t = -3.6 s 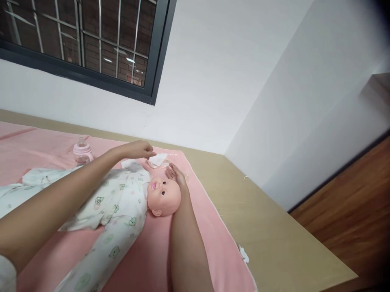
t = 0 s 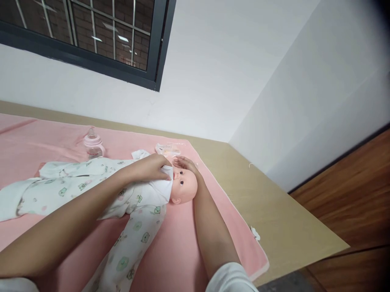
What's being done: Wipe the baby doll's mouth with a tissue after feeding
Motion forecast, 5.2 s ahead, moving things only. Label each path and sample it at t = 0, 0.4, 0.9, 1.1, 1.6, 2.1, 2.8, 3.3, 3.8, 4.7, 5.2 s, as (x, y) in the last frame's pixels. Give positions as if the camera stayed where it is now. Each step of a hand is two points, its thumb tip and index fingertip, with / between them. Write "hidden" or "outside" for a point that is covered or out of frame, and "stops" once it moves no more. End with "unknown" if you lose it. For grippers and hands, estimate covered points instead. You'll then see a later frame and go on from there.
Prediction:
white tissue: (164, 183) (162, 184) (164, 176) (165, 176) (166, 174) (166, 178) (166, 177) (165, 172) (165, 179) (166, 184) (164, 184)
left hand: (169, 177)/(161, 176) (166, 172)/(160, 173) (165, 167)/(167, 172) (163, 166)/(168, 172) (162, 164)/(169, 169) (167, 171)/(171, 177) (159, 167)/(167, 176) (154, 163)/(166, 168) (159, 173)/(167, 180) (171, 178)/(160, 175) (168, 178)/(158, 171)

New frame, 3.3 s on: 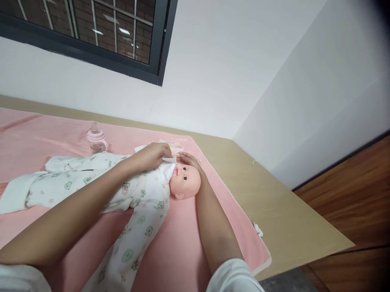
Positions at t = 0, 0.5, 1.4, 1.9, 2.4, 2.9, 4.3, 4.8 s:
white tissue: (168, 168) (169, 174) (169, 180) (168, 179) (166, 174) (168, 171) (170, 172) (169, 167)
left hand: (157, 158)/(170, 164) (163, 169)/(170, 175) (175, 174)/(164, 171) (172, 173)/(162, 167) (169, 168)/(160, 165) (168, 165)/(163, 168) (167, 165)/(165, 171) (166, 161)/(163, 165)

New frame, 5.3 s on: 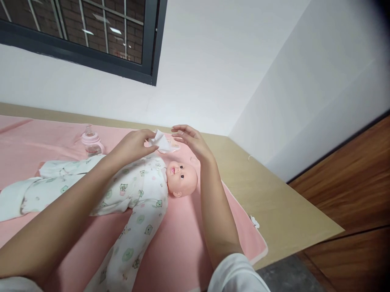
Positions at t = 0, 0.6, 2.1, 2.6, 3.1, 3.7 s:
pink baby bottle: (92, 142) (92, 142) (85, 138) (87, 140) (105, 130) (157, 144)
clear bottle cap: hidden hidden hidden (194, 153) (196, 156) (183, 119)
left hand: (157, 146)/(158, 143) (155, 146)/(155, 141) (93, 144)/(92, 137) (97, 146)/(90, 140) (117, 136)/(112, 126) (166, 155)/(159, 121)
right hand: (177, 132)/(173, 129) (161, 142)/(154, 140) (174, 147)/(171, 138) (192, 151)/(197, 145) (193, 156)/(201, 150) (177, 128)/(187, 101)

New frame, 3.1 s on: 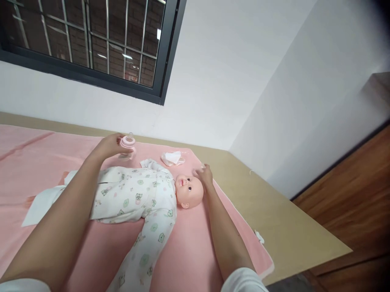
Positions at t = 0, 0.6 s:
pink baby bottle: (127, 146) (175, 161)
clear bottle cap: (199, 170) (194, 141)
left hand: (133, 151)/(128, 141) (179, 169)/(173, 141)
right hand: (197, 170)/(204, 164) (191, 149)/(197, 126)

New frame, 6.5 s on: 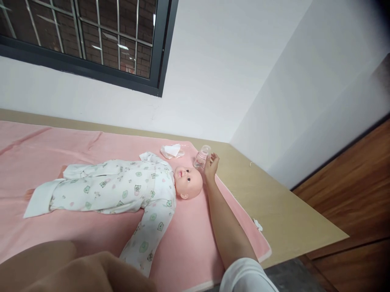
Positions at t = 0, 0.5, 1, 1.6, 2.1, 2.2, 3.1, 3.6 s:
pink baby bottle: (200, 160) (202, 159) (197, 141) (169, 146) (163, 147) (155, 143) (120, 144) (119, 147)
clear bottle cap: (205, 151) (206, 151) (206, 131) (175, 132) (190, 133) (198, 132) (199, 166) (200, 165)
right hand: (208, 156)/(213, 153) (198, 159)/(211, 150) (195, 142)/(210, 133) (161, 151)/(174, 132) (184, 137)/(192, 124) (192, 134)/(199, 125) (198, 162)/(206, 159) (200, 161)/(205, 160)

